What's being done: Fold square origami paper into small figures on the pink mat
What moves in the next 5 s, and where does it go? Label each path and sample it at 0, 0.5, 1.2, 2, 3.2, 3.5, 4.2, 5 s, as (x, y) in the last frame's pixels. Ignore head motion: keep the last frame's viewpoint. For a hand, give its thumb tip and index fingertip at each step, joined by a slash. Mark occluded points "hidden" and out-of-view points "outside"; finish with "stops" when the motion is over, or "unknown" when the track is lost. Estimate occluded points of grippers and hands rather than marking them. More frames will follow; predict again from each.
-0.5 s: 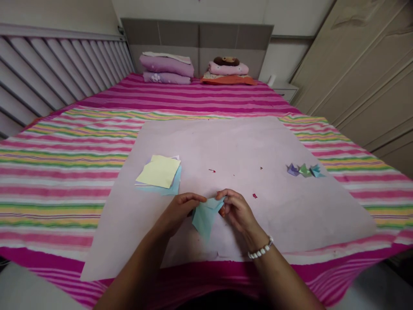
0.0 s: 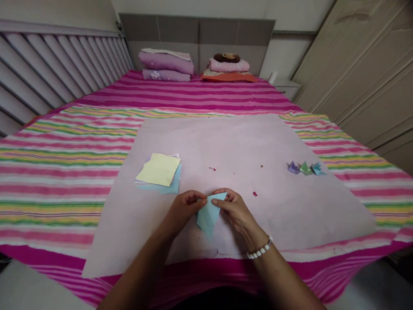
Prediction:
light blue folded origami paper: (209, 211) (211, 204) (211, 203) (213, 194) (204, 190) (206, 192) stops
left hand: (208, 199)/(207, 198) (203, 200)/(206, 196) (208, 206)/(207, 198) (206, 203)/(205, 193) (199, 195)/(197, 190) (191, 186)/(196, 194) (196, 191)/(196, 195) (193, 188)/(198, 189)
right hand: (212, 200)/(215, 192) (215, 195)/(218, 187) (214, 195)/(218, 186) (220, 189)/(225, 183) (218, 189)/(217, 187) (219, 188)/(218, 189) (221, 187)/(220, 190) (221, 191)/(221, 190)

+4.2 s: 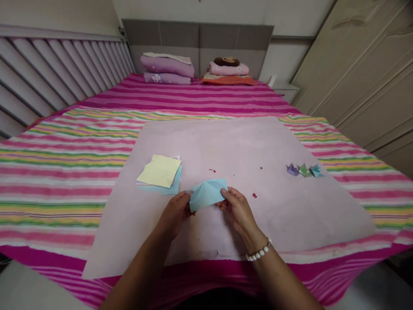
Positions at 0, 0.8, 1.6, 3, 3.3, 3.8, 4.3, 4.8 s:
light blue folded origami paper: (208, 194) (209, 193) (206, 194) (200, 196) (200, 199) (198, 198) (200, 198) (208, 205)
left hand: (196, 192)/(196, 197) (193, 190)/(198, 190) (205, 194)/(206, 192) (197, 196)/(197, 192) (202, 199)/(200, 196) (206, 206)/(207, 199) (209, 206)/(208, 204) (210, 211)/(208, 209)
right hand: (221, 189)/(220, 191) (221, 192)/(221, 191) (213, 196)/(214, 190) (220, 205)/(209, 197) (215, 213)/(207, 208) (212, 203)/(215, 205) (210, 201)/(216, 200) (211, 201)/(212, 200)

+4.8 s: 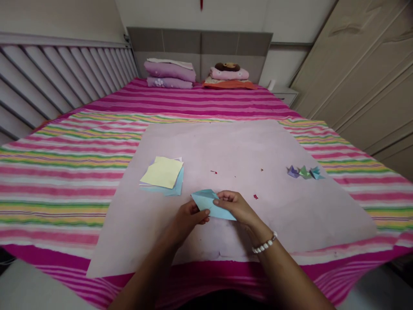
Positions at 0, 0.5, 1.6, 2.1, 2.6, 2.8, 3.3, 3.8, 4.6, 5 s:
left hand: (212, 211)/(210, 209) (189, 185)/(199, 196) (202, 203)/(200, 195) (202, 201)/(197, 199) (202, 207)/(202, 198) (201, 206)/(201, 203) (198, 195)/(200, 202) (206, 202)/(203, 198) (198, 193)/(198, 195) (204, 200)/(202, 199)
right hand: (213, 201)/(213, 200) (210, 206)/(209, 203) (214, 205)/(213, 200) (212, 206)/(210, 191) (212, 205)/(208, 200) (210, 205)/(208, 206) (211, 202)/(214, 206) (220, 191)/(215, 200) (216, 200)/(220, 202) (215, 201)/(215, 203)

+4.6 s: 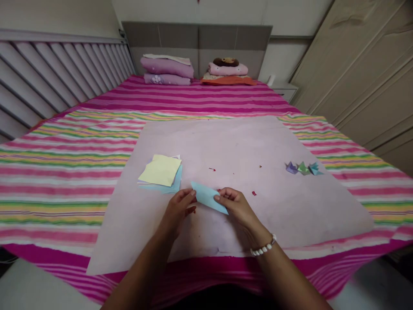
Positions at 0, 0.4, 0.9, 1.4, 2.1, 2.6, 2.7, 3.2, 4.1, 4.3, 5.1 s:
light blue folded origami paper: (208, 197) (206, 197) (207, 194) (207, 205) (206, 208) (205, 210) (205, 211) (207, 210) (207, 208) (208, 207) (209, 201)
left hand: (196, 190)/(197, 192) (202, 197)/(201, 196) (204, 197)/(204, 195) (205, 207)/(206, 208) (204, 204)/(202, 209) (203, 204)/(204, 197) (203, 204)/(204, 199) (202, 198)/(201, 200) (203, 198)/(206, 202) (202, 198)/(202, 200) (204, 197)/(203, 196)
right hand: (214, 197)/(218, 199) (213, 199)/(213, 200) (214, 196)/(215, 197) (214, 199)/(212, 190) (215, 198)/(213, 187) (210, 209)/(210, 199) (210, 207)/(210, 201) (219, 191)/(214, 200) (211, 199)/(210, 195) (208, 203)/(206, 194) (205, 199)/(207, 197)

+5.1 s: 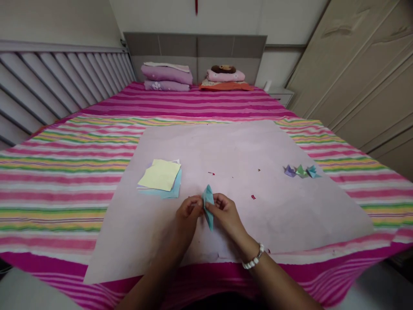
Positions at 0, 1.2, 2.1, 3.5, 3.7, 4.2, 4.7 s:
light blue folded origami paper: (208, 206) (206, 208) (205, 208) (201, 197) (201, 196) (205, 201) (212, 196)
left hand: (204, 202)/(203, 201) (203, 205)/(205, 196) (204, 206)/(205, 196) (206, 202)/(206, 208) (210, 209)/(210, 202) (210, 212)/(216, 204) (207, 213)/(210, 197)
right hand: (204, 204)/(206, 201) (213, 203)/(207, 198) (209, 206)/(203, 200) (209, 205)/(206, 197) (208, 206)/(206, 200) (210, 216)/(210, 200) (209, 209)/(209, 206)

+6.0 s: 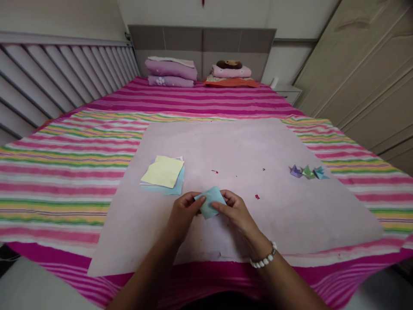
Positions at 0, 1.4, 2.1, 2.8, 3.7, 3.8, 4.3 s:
left hand: (206, 196)/(206, 197) (202, 204)/(196, 206) (203, 204)/(196, 208) (207, 207)/(208, 199) (205, 210)/(204, 204) (206, 210)/(205, 205) (200, 209)/(205, 207)
right hand: (212, 202)/(214, 199) (220, 207)/(222, 191) (217, 206)/(218, 196) (217, 205)/(216, 204) (213, 209)/(213, 205) (213, 208)/(212, 204) (217, 210)/(215, 207)

